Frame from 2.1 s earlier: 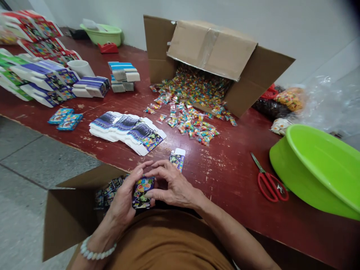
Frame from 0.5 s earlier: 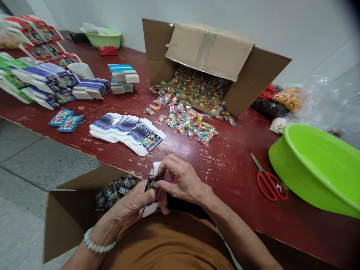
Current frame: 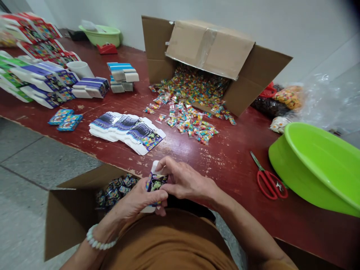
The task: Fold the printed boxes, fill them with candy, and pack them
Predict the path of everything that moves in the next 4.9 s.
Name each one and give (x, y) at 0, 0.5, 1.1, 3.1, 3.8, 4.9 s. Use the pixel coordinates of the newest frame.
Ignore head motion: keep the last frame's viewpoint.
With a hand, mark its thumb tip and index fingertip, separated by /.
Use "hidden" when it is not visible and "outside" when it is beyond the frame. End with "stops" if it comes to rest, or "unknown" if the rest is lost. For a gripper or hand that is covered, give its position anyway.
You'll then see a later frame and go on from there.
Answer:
purple printed candy box: (156, 184) (159, 176) (157, 184) hidden (159, 180) (151, 188)
small colorful candy packet: hidden hidden hidden (205, 136) (188, 149) hidden
left hand: (172, 195)/(167, 196) (162, 175)/(150, 163) (158, 171)/(156, 171) unknown
right hand: (162, 188)/(154, 174) (164, 164)/(165, 163) (160, 169)/(163, 159) (200, 141)/(203, 135) (195, 139)/(193, 142) (156, 175)/(156, 179)

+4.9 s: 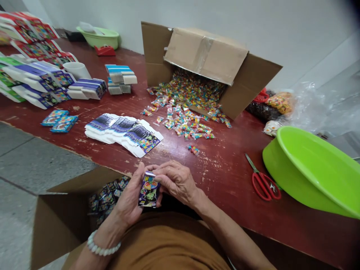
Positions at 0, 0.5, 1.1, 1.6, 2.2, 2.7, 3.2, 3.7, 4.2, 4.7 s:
purple printed candy box: hidden hidden (149, 143) (151, 149) (143, 180) (133, 177) (139, 174) (151, 177) (148, 183) (144, 184)
purple printed candy box: hidden hidden hidden hidden (158, 175) (159, 163) (167, 153) stops
left hand: (149, 162)/(163, 169) (147, 161)/(165, 164) (93, 180)/(93, 173) (117, 161)/(114, 151) (146, 167)/(158, 172) (136, 185)/(146, 170) (156, 172)/(148, 168) (151, 169)/(144, 161) (149, 167)/(147, 166) (146, 164)/(156, 171)
right hand: (154, 177)/(153, 182) (153, 176)/(151, 181) (153, 142)/(160, 133) (162, 135)/(164, 139) (167, 152)/(167, 154) (160, 151)/(161, 141) (145, 161)/(147, 166) (150, 159)/(151, 158) (150, 164)/(153, 169) (150, 164)/(147, 166)

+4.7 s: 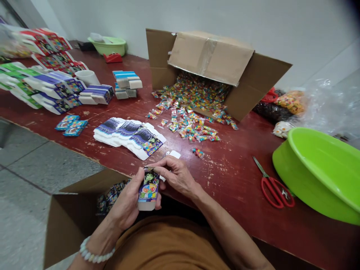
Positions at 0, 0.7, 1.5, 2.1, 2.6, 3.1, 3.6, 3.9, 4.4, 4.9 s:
purple printed candy box: (148, 188) (150, 188) (124, 229) (141, 196) (139, 199) (140, 196) (136, 199) hidden hidden hidden
purple printed candy box: (170, 157) (170, 157) (170, 157) (170, 157) (170, 157) (170, 157) (170, 157) (164, 167) (155, 186) (146, 208)
small colorful candy packet: (198, 152) (198, 152) (184, 156) hidden hidden hidden hidden hidden hidden hidden
left hand: (150, 167)/(161, 175) (150, 167)/(160, 165) (128, 228)/(131, 219) (142, 180)/(149, 178) (140, 170)/(150, 175) (131, 169)/(156, 168) (143, 174)/(153, 169) (113, 179)/(113, 172) (155, 195)/(147, 191) (150, 220)/(168, 205)
right hand: (154, 167)/(152, 169) (153, 175)/(153, 180) (185, 158)/(185, 158) (151, 176)/(147, 173) (143, 183)/(144, 186) (144, 183)/(147, 186) (139, 191)/(140, 192) (162, 168)/(167, 152) (156, 186)/(164, 166) (149, 183)/(151, 171)

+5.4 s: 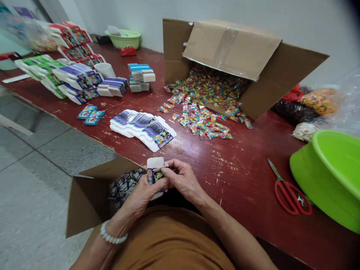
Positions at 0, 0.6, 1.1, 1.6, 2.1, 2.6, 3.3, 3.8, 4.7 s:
purple printed candy box: (156, 176) (158, 188) (150, 189) (155, 187) (158, 184) (157, 184) (150, 205) (149, 187) (161, 186)
left hand: (172, 177)/(168, 176) (159, 170)/(159, 170) (152, 164)/(167, 170) (154, 162)/(166, 159) (160, 163)/(167, 159) (155, 159)/(166, 157) (153, 194)/(146, 186) (154, 187)/(152, 184) (166, 167)/(172, 172)
right hand: (162, 168)/(162, 170) (164, 165)/(168, 171) (158, 171)/(159, 174) (157, 174)/(161, 174) (159, 172)/(162, 171) (160, 170)/(163, 176) (205, 139)/(206, 132) (209, 135)/(205, 132) (167, 171)/(165, 159)

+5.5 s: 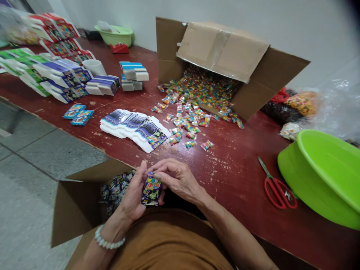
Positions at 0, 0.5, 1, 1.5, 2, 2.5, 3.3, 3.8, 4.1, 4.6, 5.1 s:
purple printed candy box: hidden (156, 140) (158, 139) (150, 183) (142, 177) (154, 174) (158, 180) (159, 179) (157, 184) (157, 181) (156, 180)
left hand: (151, 160)/(168, 164) (112, 171)/(109, 164) (124, 162)/(116, 149) (140, 169)/(170, 180) (145, 172)/(156, 173) (163, 169)/(158, 163) (160, 167)/(156, 164) (160, 165)/(150, 159) (158, 159)/(165, 165) (153, 156)/(167, 155) (165, 167)/(161, 158)
right hand: (154, 176)/(153, 179) (159, 138)/(167, 128) (166, 132)/(166, 134) (162, 159)/(164, 160) (187, 153)/(188, 147) (159, 162)/(162, 160) (160, 164)/(164, 155) (160, 163)/(165, 153) (160, 168)/(164, 169) (159, 163)/(161, 166) (179, 154)/(175, 150)

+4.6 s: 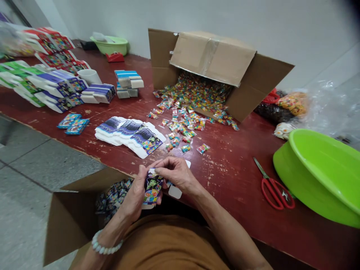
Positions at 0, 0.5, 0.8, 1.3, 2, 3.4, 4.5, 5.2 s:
purple printed candy box: (152, 188) (152, 188) (145, 180) (157, 176) (155, 183) (126, 196) hidden hidden
purple printed candy box: (177, 183) (177, 183) (177, 183) (177, 183) (177, 183) (177, 183) (160, 196) (164, 187)
small colorful candy packet: (203, 149) (203, 149) (204, 149) (170, 162) hidden hidden hidden hidden
left hand: (147, 164)/(163, 160) (159, 173)/(156, 164) (152, 173)/(144, 163) (158, 183)/(150, 172) (157, 168)/(164, 171) (130, 176)/(136, 170) (175, 211)/(170, 202) (177, 196)/(171, 199)
right hand: (153, 170)/(156, 173) (175, 159)/(170, 156) (202, 147)/(205, 145) (169, 158)/(173, 157) (168, 160)/(166, 159) (150, 217)/(155, 176) (170, 187)/(166, 181) (170, 186)/(173, 188)

